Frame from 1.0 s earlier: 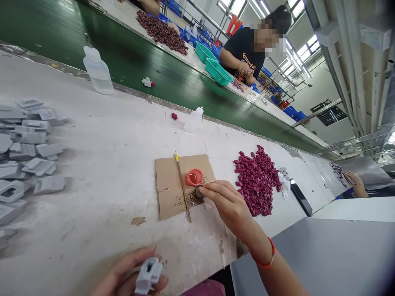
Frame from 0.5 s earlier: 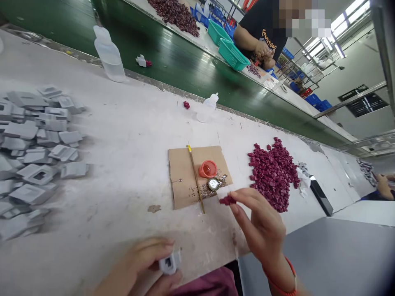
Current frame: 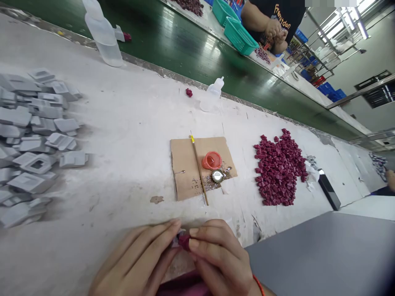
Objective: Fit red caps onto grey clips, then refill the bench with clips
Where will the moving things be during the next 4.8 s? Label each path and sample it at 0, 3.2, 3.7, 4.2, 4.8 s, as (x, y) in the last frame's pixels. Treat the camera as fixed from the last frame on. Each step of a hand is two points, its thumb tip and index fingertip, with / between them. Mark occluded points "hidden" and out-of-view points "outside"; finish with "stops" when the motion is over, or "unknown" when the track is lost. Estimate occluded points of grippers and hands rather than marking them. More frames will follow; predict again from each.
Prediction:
grey plastic clip: (177, 240) (174, 42) (174, 42) (174, 42) hidden
small red cap: (185, 241) hidden (162, 45) stops
small red cap: hidden (225, 178) (209, 205) (187, 243) (180, 237)
right hand: (200, 253)/(190, 246) (232, 182)/(224, 174) (231, 183)/(221, 175) (199, 253)/(189, 243) (203, 252)/(181, 243)

